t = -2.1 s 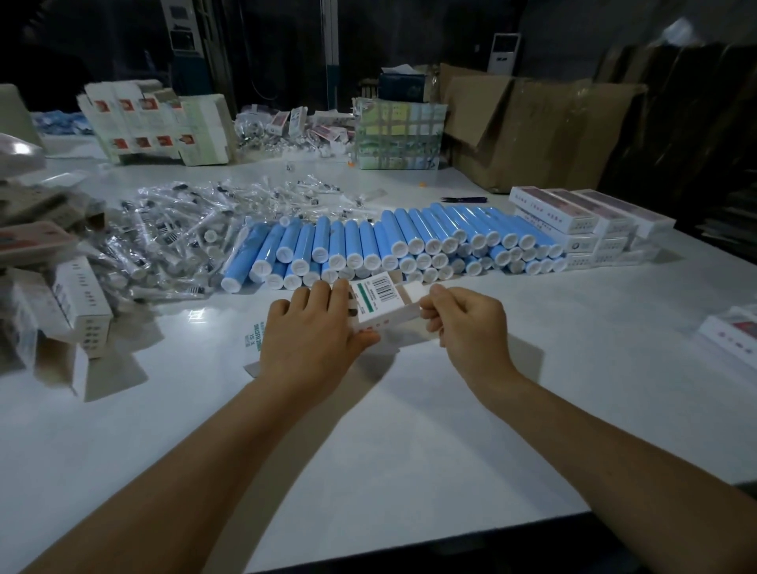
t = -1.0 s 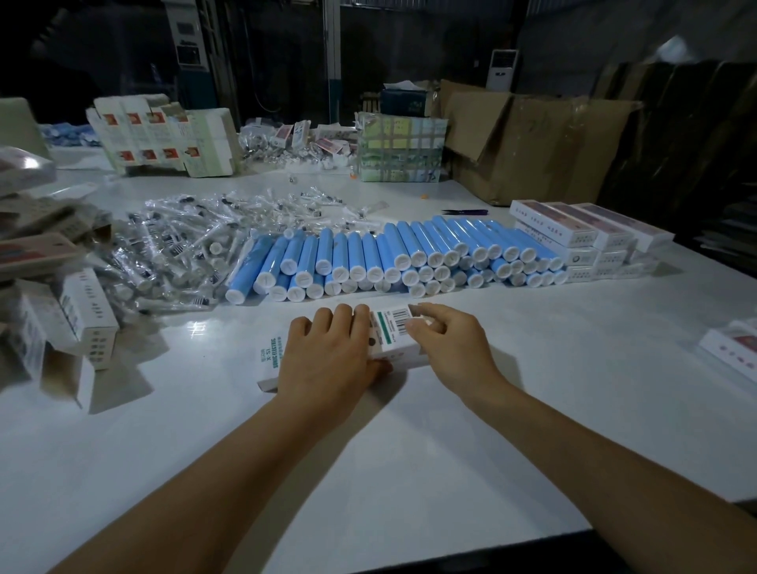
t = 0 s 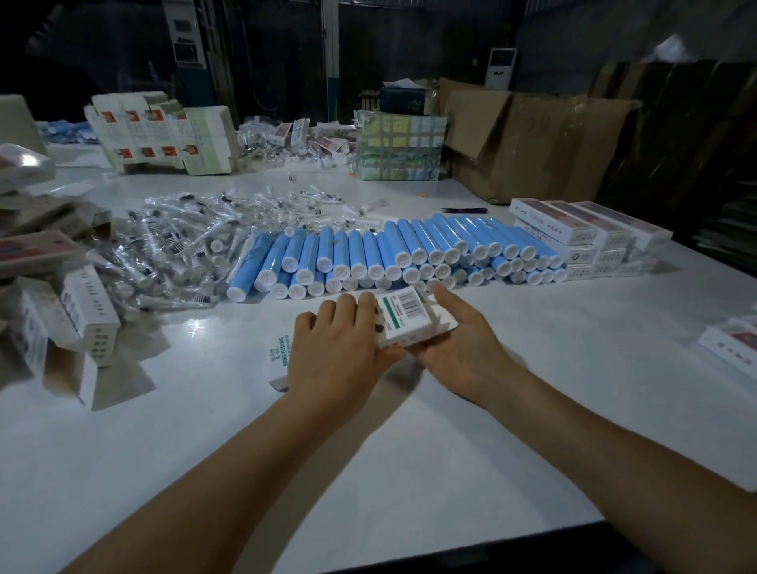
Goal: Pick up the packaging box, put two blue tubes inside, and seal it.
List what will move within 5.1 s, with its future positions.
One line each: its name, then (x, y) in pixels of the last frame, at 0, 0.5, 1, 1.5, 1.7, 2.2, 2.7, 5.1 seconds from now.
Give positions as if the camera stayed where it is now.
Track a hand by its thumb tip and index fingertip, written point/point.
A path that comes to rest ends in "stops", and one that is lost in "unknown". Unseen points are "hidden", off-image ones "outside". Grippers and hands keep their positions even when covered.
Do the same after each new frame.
left hand: (402, 340)/(363, 290) (403, 337)/(373, 296) (405, 343)/(371, 291) (399, 359)/(367, 311) (396, 354)/(366, 311) (398, 361)/(366, 312) (396, 345)/(372, 298) unknown
right hand: (429, 286)/(401, 295) (416, 308)/(407, 300) (428, 303)/(402, 299) (429, 304)/(410, 293) (427, 311)/(408, 304) (430, 302)/(413, 291) (412, 318)/(404, 301) unknown

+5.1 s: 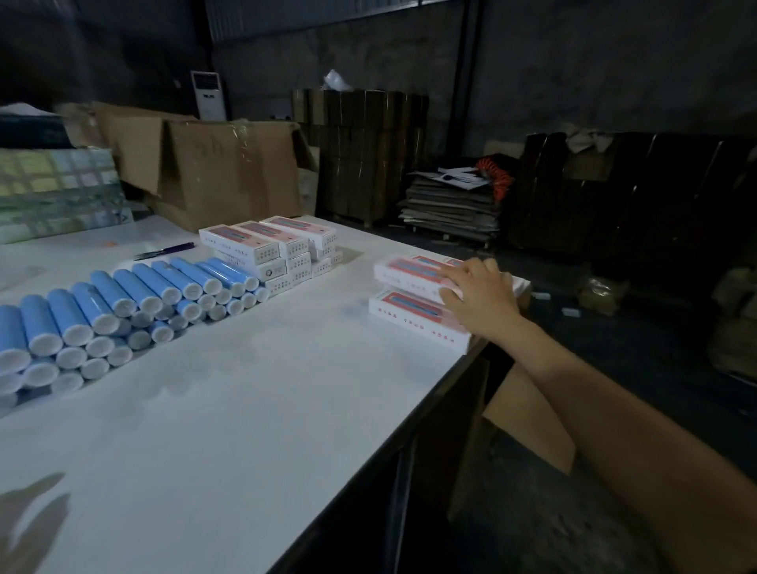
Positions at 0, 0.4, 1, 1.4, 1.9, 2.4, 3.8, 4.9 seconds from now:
blue tube with white cap: hidden hidden hidden hidden hidden hidden outside (151, 321)

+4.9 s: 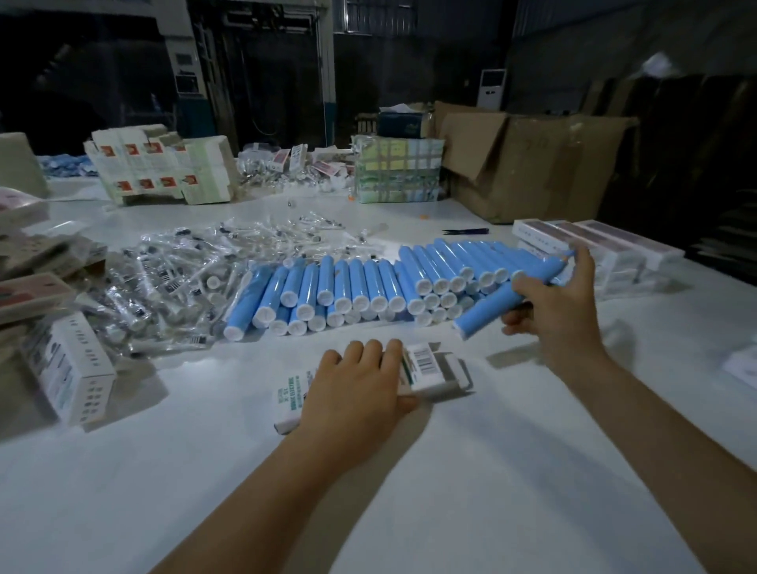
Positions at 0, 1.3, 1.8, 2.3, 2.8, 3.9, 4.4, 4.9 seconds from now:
white and pink packaging box: (361, 387) (361, 384) (362, 385) (363, 386) (358, 377) (342, 372) (352, 378) (357, 384)
brush head in clear wrapper: hidden hidden (210, 282) (344, 280) (452, 330) hidden hidden hidden
left hand: (420, 384)/(399, 329) (403, 382)/(386, 335) unknown
right hand: (515, 281)/(564, 238) (336, 263)/(326, 281) (243, 299)/(234, 305) (347, 288)/(310, 246) (475, 327)/(477, 317) (435, 348)/(420, 336) (418, 349)/(432, 313) (419, 350)/(413, 349)

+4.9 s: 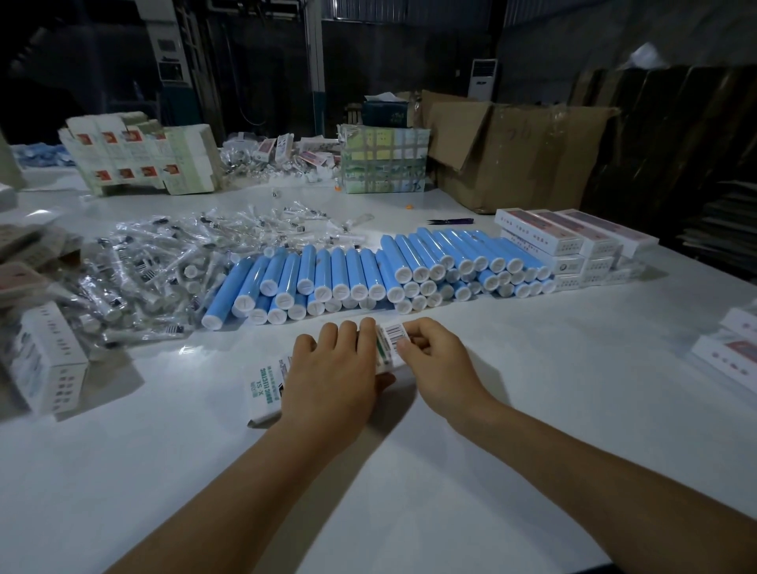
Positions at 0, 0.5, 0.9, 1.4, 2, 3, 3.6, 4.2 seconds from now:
left hand: (393, 361)/(364, 307) (391, 346)/(357, 290) (408, 354)/(375, 300) (400, 359)/(376, 304) (403, 365)/(369, 311) (396, 369)/(366, 316) (397, 364)/(377, 313) (390, 353)/(369, 300)
right hand: (397, 336)/(391, 335) (444, 296)/(428, 310) (402, 326)/(401, 305) (404, 326)/(405, 298) (422, 320)/(402, 305) (411, 332)/(397, 318) (409, 328)/(402, 304) (392, 331)/(377, 328)

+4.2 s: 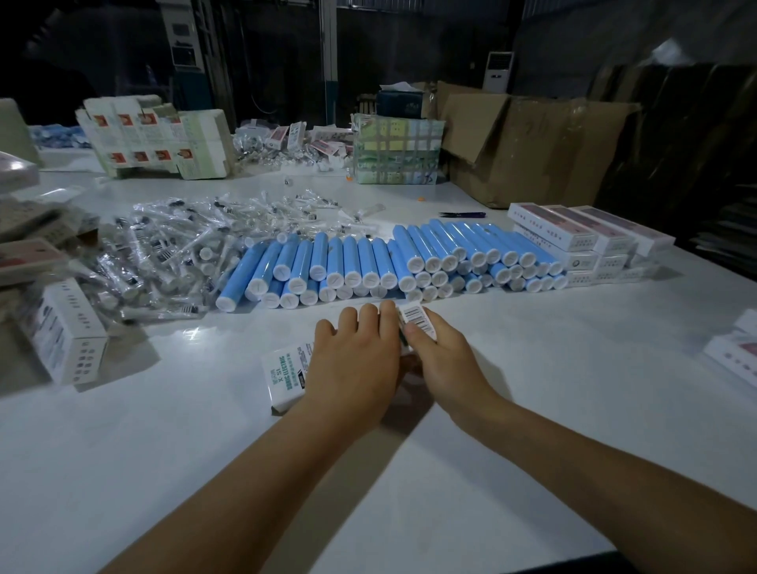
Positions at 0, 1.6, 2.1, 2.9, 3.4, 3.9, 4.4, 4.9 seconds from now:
white and pink packaging box: (349, 355) (411, 302) outside hidden hidden hidden hidden (702, 350)
white and pink packaging box: (69, 330) (69, 330) (69, 330) (69, 330) (69, 330) (86, 328) (234, 345) (338, 351)
left hand: (401, 340)/(382, 287) (320, 281)/(358, 295) (338, 290)/(366, 302) (384, 336)/(385, 356) (271, 269)/(274, 285) (100, 295)/(64, 332) (234, 368)/(248, 296) (379, 359)/(367, 293)
right hand: (404, 318)/(389, 315) (426, 336)/(419, 278) outside (378, 326)/(372, 338) (381, 338)/(370, 345) (381, 336)/(368, 342) (380, 324)/(380, 336) (425, 286)/(414, 288)

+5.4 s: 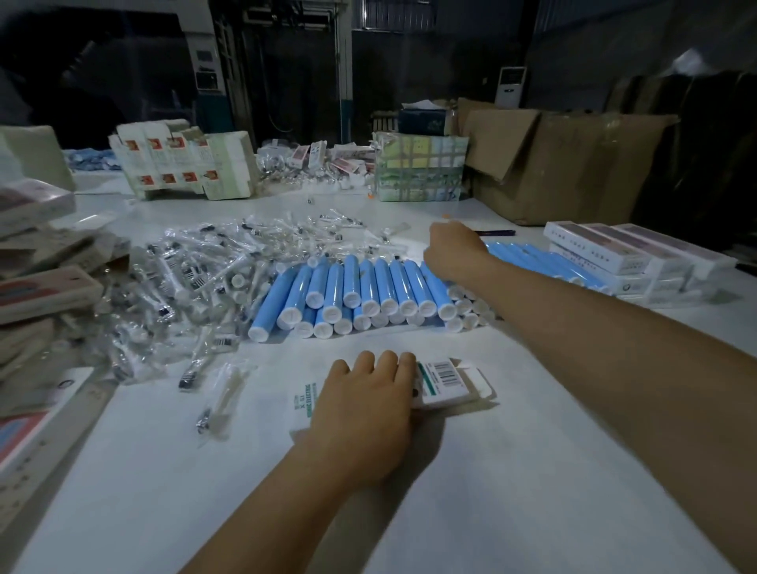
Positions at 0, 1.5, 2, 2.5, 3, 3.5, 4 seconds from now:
white and pink packaging box: (381, 394) (379, 381) (375, 385) (372, 388) (388, 380) (392, 377) (377, 372)
brush head in clear wrapper: (219, 399) (219, 399) (205, 426) (365, 272) (474, 328) hidden hidden
left hand: (422, 396)/(418, 339) (423, 375)/(398, 320) unknown
right hand: (441, 253)/(438, 255) (511, 298)/(495, 313) (196, 412)/(186, 411) (359, 261)/(344, 232) (487, 317)/(497, 321) (484, 302)/(461, 327) (464, 339)/(452, 338)

